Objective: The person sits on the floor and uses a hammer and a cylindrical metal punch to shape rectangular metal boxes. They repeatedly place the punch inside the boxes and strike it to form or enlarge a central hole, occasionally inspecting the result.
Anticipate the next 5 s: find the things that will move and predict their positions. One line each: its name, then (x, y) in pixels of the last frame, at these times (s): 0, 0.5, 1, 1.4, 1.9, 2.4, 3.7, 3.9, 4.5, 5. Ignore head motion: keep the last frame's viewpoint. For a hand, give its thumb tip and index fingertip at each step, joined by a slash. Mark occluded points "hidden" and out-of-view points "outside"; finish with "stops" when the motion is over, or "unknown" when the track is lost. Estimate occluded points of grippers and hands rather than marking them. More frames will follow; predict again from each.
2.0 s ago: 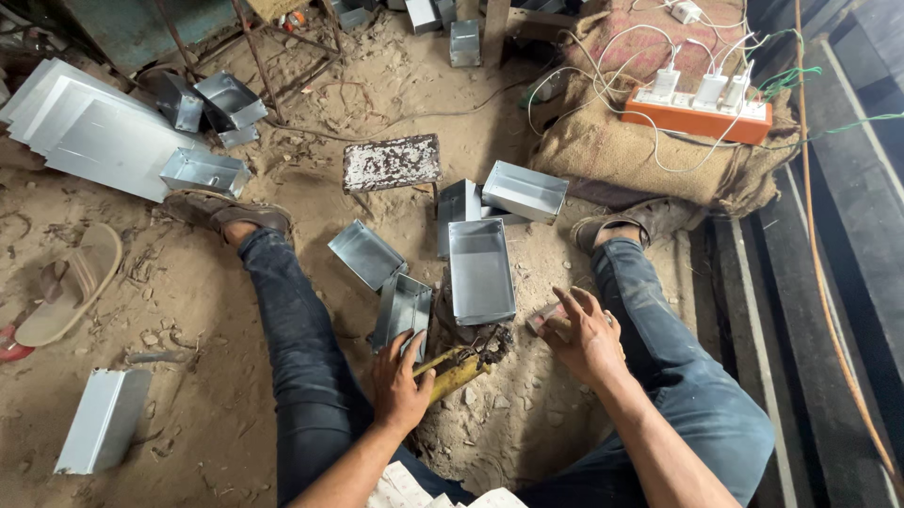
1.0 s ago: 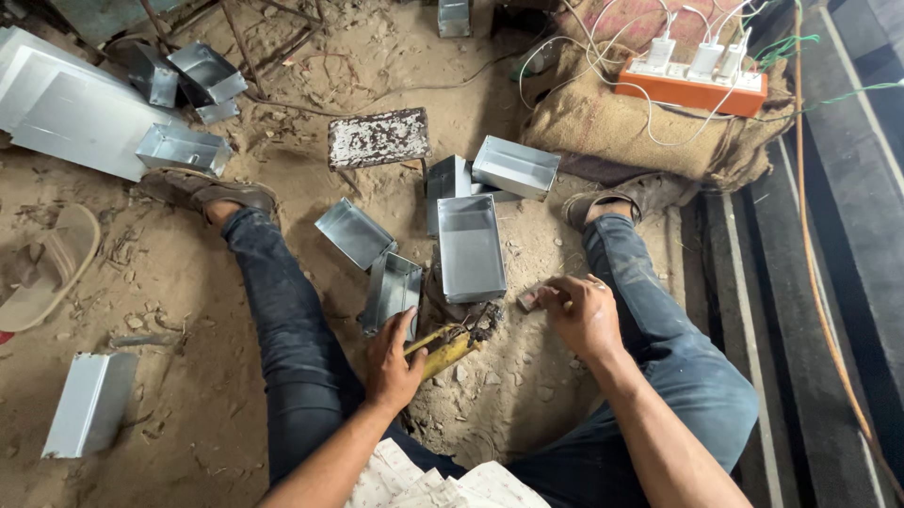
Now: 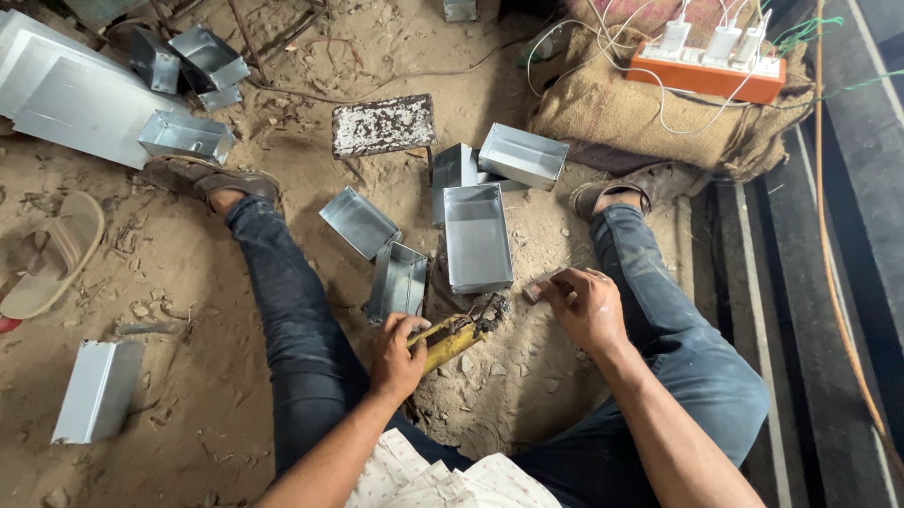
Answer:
left hand: (420, 341)/(423, 324) (421, 343)/(424, 324) (422, 344)/(423, 325) (422, 343)/(423, 324) (422, 343)/(423, 325) (421, 343)/(423, 325) (423, 343)/(423, 323) (423, 343)/(423, 320) (478, 333)/(435, 280) (466, 334)/(432, 287)

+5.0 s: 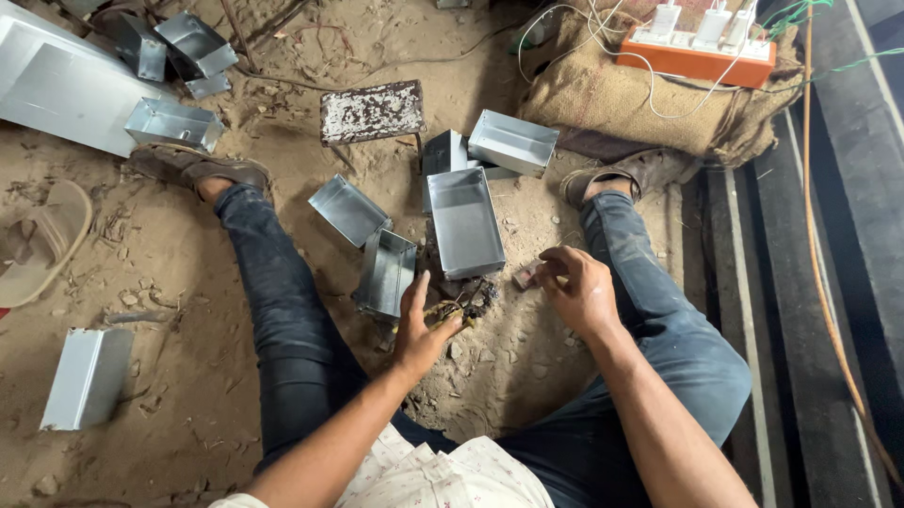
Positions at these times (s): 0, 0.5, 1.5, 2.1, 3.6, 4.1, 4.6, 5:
left hand: (459, 319)/(425, 272) (432, 329)/(419, 288) (430, 330)/(421, 292) (432, 332)/(423, 294) (484, 442)/(477, 435) (478, 442)/(466, 435) stops

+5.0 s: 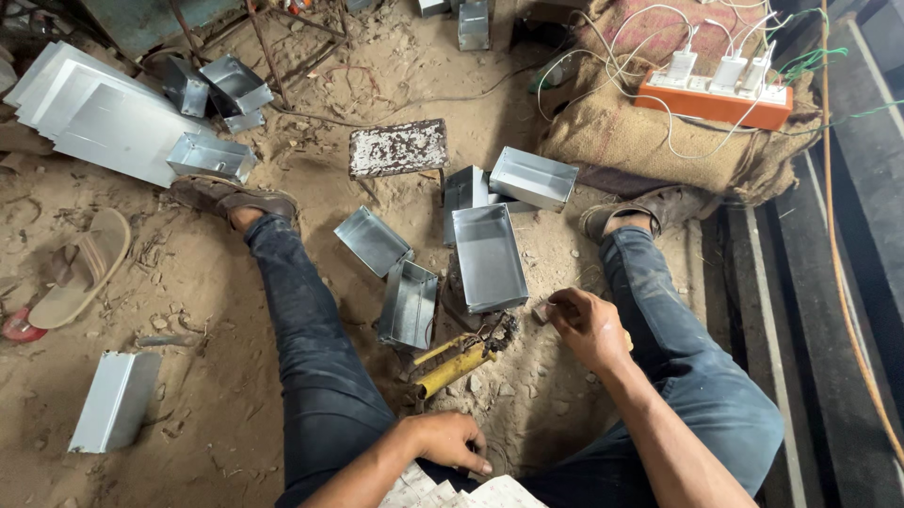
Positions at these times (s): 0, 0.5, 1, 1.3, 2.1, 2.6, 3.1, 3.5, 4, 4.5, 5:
left hand: (486, 474)/(478, 461) (488, 478)/(480, 467) (472, 469)/(481, 459) (461, 480)/(477, 468) (456, 476)/(479, 467) (455, 478)/(475, 471) (459, 476)/(478, 464) (473, 488)/(481, 472) (458, 467)/(476, 453) (366, 309)/(371, 300) (366, 315)/(369, 318)
right hand: (550, 312)/(553, 299) (549, 310)/(553, 300) (547, 310)/(551, 300) (550, 315)/(552, 303) (544, 312)/(550, 304) (546, 312)/(550, 302) (546, 313)/(550, 301) (544, 315)/(547, 304) (541, 313)/(544, 301) (556, 311)/(564, 302) (582, 354)/(587, 329)

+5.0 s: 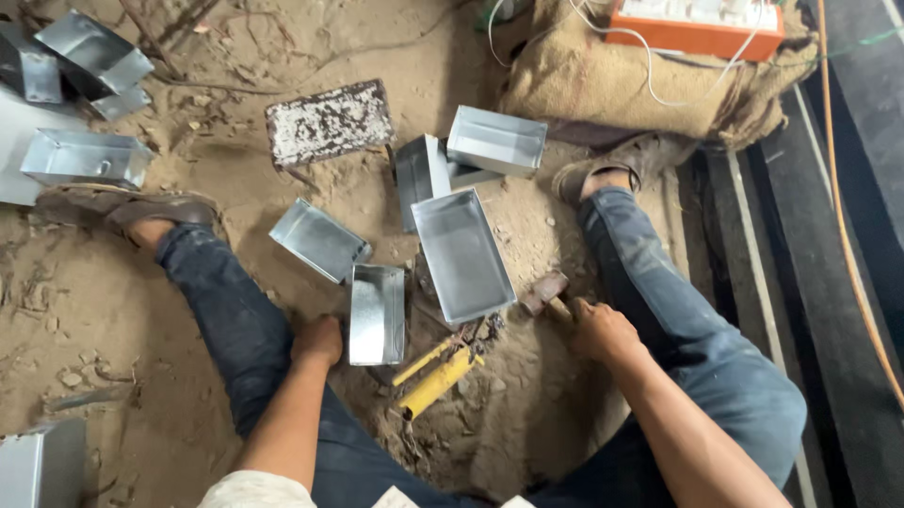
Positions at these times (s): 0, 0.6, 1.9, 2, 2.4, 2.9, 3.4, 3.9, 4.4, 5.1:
wooden-handled hammer: (555, 303) (557, 309) (715, 382) (699, 367) (687, 351) (668, 349) (666, 354) (651, 355) stops
cylindrical metal punch: hidden hidden (342, 287) (375, 255) (486, 236) (483, 241) (478, 239) (471, 235) stops
left hand: (330, 324)/(333, 325) (327, 323)/(325, 326) (357, 296)/(350, 272) (387, 257)/(383, 233) (497, 222)/(500, 202) (498, 243)/(483, 192) (493, 241)/(481, 225) (485, 237)/(475, 221) stops
right hand: (576, 338)/(577, 309) (567, 333)/(574, 325) (609, 331)/(613, 339) (601, 328)/(607, 335) (599, 323)/(606, 332) (585, 327)/(593, 336) (585, 328)/(591, 337) (578, 331)/(588, 343) stops

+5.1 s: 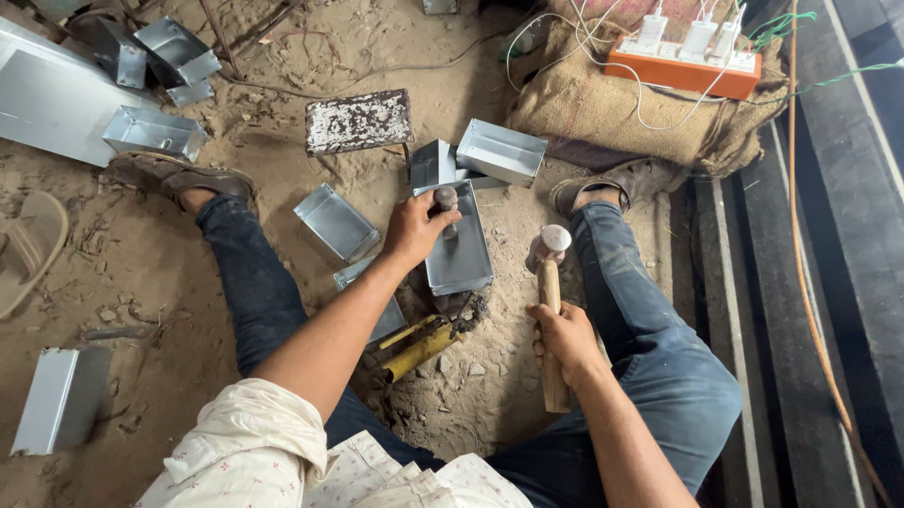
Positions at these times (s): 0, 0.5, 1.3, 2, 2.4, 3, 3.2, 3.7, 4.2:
wooden-handled hammer: (549, 294) (546, 294) (543, 297) (540, 202) (485, 224) (553, 230) (574, 198) (637, 65) (530, 264)
right hand: (530, 307)/(536, 319) (528, 308)/(535, 322) (526, 310)/(534, 325) (535, 206)/(528, 237) (479, 230)/(492, 251) (551, 233)/(541, 269) (574, 206)/(558, 245) (535, 123)/(537, 157) (524, 268)/(523, 302)

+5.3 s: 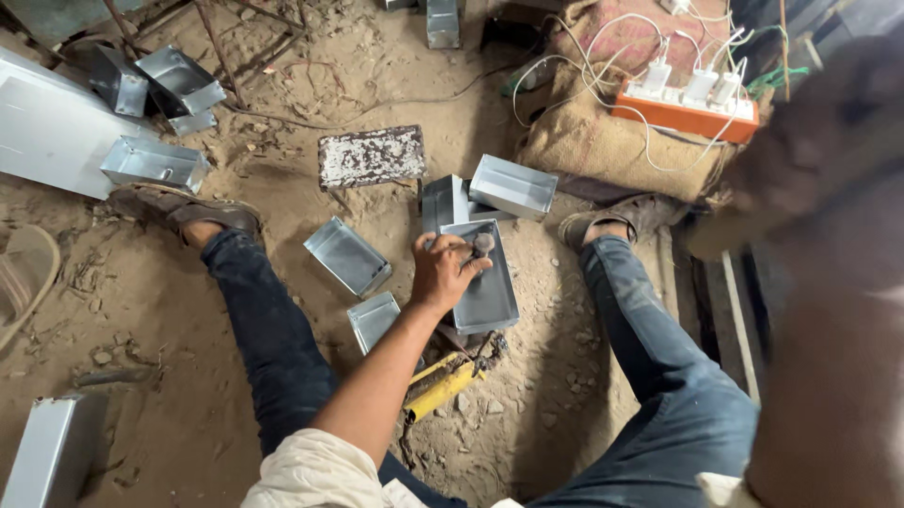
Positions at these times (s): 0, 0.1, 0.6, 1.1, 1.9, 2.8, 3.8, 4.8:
wooden-handled hammer: (756, 209) (721, 160) (606, 299) (733, 195) (577, 259) (535, 252) (554, 329) hidden
cylindrical metal punch: (482, 254) (486, 252) (474, 254) (478, 252) (471, 241) (470, 248) (397, 398) (384, 391)
large open rectangular metal box: (479, 277) (479, 277) (479, 277) (479, 277) (479, 277) (479, 277) (479, 277) (484, 251)
left hand: (491, 263)/(473, 250) (491, 262)/(473, 248) (485, 256)/(468, 243) (486, 262)/(469, 250) (486, 260)/(462, 254) (478, 252)/(461, 243) (398, 364)/(395, 367) (390, 367)/(386, 373)
right hand: (715, 143)/(674, 171) (601, 181)/(591, 208) (596, 300)/(594, 329) (729, 234)/(700, 266) (570, 276)/(579, 308) (533, 270)/(540, 301) (517, 308)/(515, 311) (541, 289)/(526, 266)

